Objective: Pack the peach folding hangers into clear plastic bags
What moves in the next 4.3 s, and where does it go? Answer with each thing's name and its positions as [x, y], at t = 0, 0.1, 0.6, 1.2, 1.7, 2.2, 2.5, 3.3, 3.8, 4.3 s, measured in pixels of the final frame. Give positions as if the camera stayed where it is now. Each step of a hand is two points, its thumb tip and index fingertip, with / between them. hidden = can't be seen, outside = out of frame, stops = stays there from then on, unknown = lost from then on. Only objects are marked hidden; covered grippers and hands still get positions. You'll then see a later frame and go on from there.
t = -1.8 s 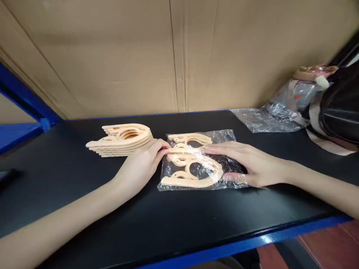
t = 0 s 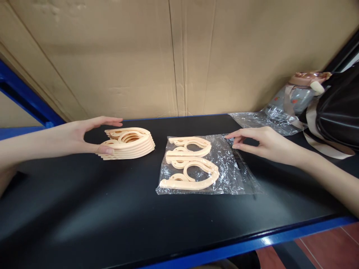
peach folding hanger: [126, 137] [126, 137] [132, 125] [199, 176] [198, 170] [254, 124] [261, 147] [242, 154] [216, 155] [204, 153]
left hand: [120, 147]/[121, 123] [119, 147]/[121, 124] [130, 141]/[124, 112] [195, 192]/[193, 154] [194, 187]/[189, 151] [168, 161]/[173, 155] [170, 164]/[176, 156] [171, 166]/[178, 157] [173, 166]/[177, 158] [173, 166]/[179, 151]
right hand: [234, 147]/[225, 139] [233, 147]/[224, 140] [234, 147]/[224, 139] [215, 207]/[201, 161] [213, 184]/[197, 159] [256, 138]/[257, 99] [270, 154]/[250, 126] [253, 167]/[232, 141] [227, 170]/[215, 134] [225, 164]/[216, 128]

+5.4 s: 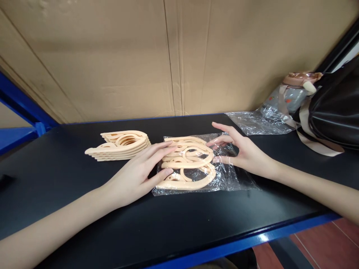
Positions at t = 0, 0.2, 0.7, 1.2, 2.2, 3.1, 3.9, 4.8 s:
clear plastic bag of hangers: [201, 164] [201, 164] [200, 165] [200, 164] [201, 163] [192, 163] stops
left hand: [172, 169]/[177, 149] [173, 167]/[177, 147] [171, 165]/[176, 147] [171, 165]/[179, 151] [214, 222]/[218, 173] [207, 191]/[212, 177] [202, 190]/[205, 160] [196, 170]/[205, 160]
right hand: [214, 160]/[210, 124] [212, 160]/[207, 127] [212, 162]/[205, 130] [217, 151]/[211, 127] [202, 135]/[196, 121] [190, 139]/[184, 137] [180, 136]/[176, 135] [181, 138]/[178, 138]

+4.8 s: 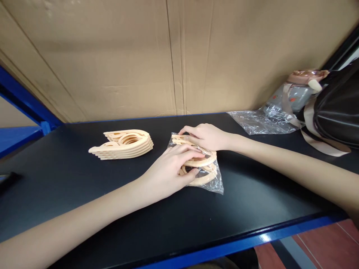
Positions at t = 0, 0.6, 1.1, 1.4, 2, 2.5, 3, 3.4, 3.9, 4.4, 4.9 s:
clear plastic bag of hangers: [196, 162] [198, 162] [198, 162] [194, 155] [186, 122] [190, 123] stops
clear plastic bag: [261, 122] [261, 122] [261, 122] [261, 122] [262, 123] [221, 199] [202, 182] [200, 178] [201, 180] stops
left hand: [198, 169]/[207, 159] [206, 183]/[207, 158] [204, 190]/[206, 158] [202, 176]/[202, 149] [194, 134]/[197, 124] [194, 202]/[197, 173] [182, 184]/[186, 155] [185, 205]/[181, 150] [167, 222]/[173, 152] [181, 182]/[175, 145] [178, 179]/[177, 144]
right hand: [183, 137]/[180, 137] [183, 137]/[180, 137] [182, 139]/[180, 138] [189, 125]/[184, 127] [254, 124]/[253, 129] [220, 191]/[204, 195] [218, 164]/[234, 164] [218, 194]/[197, 156] [220, 198]/[197, 162] [210, 198]/[188, 164] [210, 201]/[189, 161]

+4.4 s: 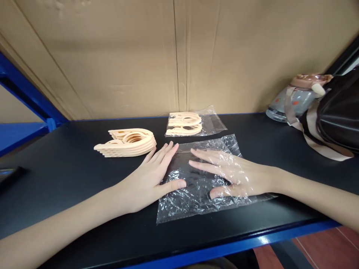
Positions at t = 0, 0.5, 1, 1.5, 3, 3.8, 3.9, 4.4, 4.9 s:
peach folding hanger: [127, 137] [127, 137] [127, 137] [127, 137] [153, 136] [202, 165] [203, 165] [201, 167] [213, 163]
left hand: [183, 181]/[178, 144] [181, 178]/[180, 144] [181, 173]/[178, 145] [149, 129]/[149, 122] [155, 148]/[154, 118] [186, 182]/[189, 149] [185, 181]/[189, 149] [185, 180]/[185, 154] [193, 187]/[193, 151]
right hand: [212, 198]/[191, 164] [212, 200]/[192, 160] [249, 185]/[222, 152] [241, 186]/[218, 155] [226, 160]/[215, 144] [214, 164]/[215, 170] [215, 163]/[217, 170] [214, 177]/[202, 148] [218, 175]/[204, 151]

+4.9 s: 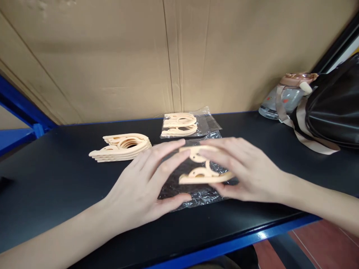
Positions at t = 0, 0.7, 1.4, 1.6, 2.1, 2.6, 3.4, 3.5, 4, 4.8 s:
clear plastic bag: [194, 179] [196, 176] [196, 177] [196, 177] [197, 177] [196, 177] [200, 181] [201, 182] [207, 189] [206, 189]
peach folding hanger: [209, 164] [239, 143] [221, 157] [220, 157] [200, 155] [190, 152] [186, 157] [186, 158] [192, 163] [187, 163]
left hand: [190, 189]/[188, 153] [170, 171]/[171, 153] [172, 171]/[172, 152] [171, 171]/[169, 154] [171, 170]/[169, 154] [172, 170]/[173, 154] [173, 172]/[175, 150] [175, 175]/[176, 152] stops
right hand: [215, 175]/[199, 153] [240, 157]/[223, 127] [225, 172]/[207, 139] [235, 170]/[217, 138] [217, 163]/[205, 141] [207, 156]/[204, 140] [209, 156]/[202, 144] [210, 155]/[204, 144] [214, 156]/[208, 146] [209, 163]/[201, 147]

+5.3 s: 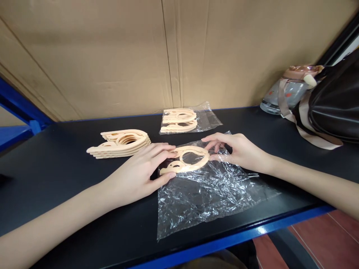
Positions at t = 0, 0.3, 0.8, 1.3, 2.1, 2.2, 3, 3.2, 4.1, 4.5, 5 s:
clear plastic bag: [206, 185] [205, 185] [206, 185] [198, 176] [197, 173] stops
peach folding hanger: [186, 159] [185, 159] [185, 159] [183, 152] [180, 151] stops
peach folding hanger: [121, 140] [121, 140] [121, 140] [121, 140] [121, 140] [121, 140] [121, 140] [121, 140] [121, 139] [143, 138] [196, 181]
left hand: [176, 172]/[179, 158] [175, 172]/[178, 158] [175, 173]/[179, 156] [170, 162]/[179, 152] [177, 179]/[174, 146] [178, 178]/[175, 146] [178, 177]/[176, 147] [179, 179]/[175, 145] [122, 143]/[123, 128] [146, 149]/[140, 126] [199, 205]/[194, 161]
right hand: [207, 159]/[200, 145] [207, 159]/[200, 145] [206, 159]/[199, 143] [215, 146]/[208, 143] [216, 147]/[201, 143] [216, 148]/[200, 141] [217, 150]/[199, 149] [217, 152]/[199, 149] [224, 138]/[212, 135] [223, 139]/[211, 135] [206, 220]/[184, 168]

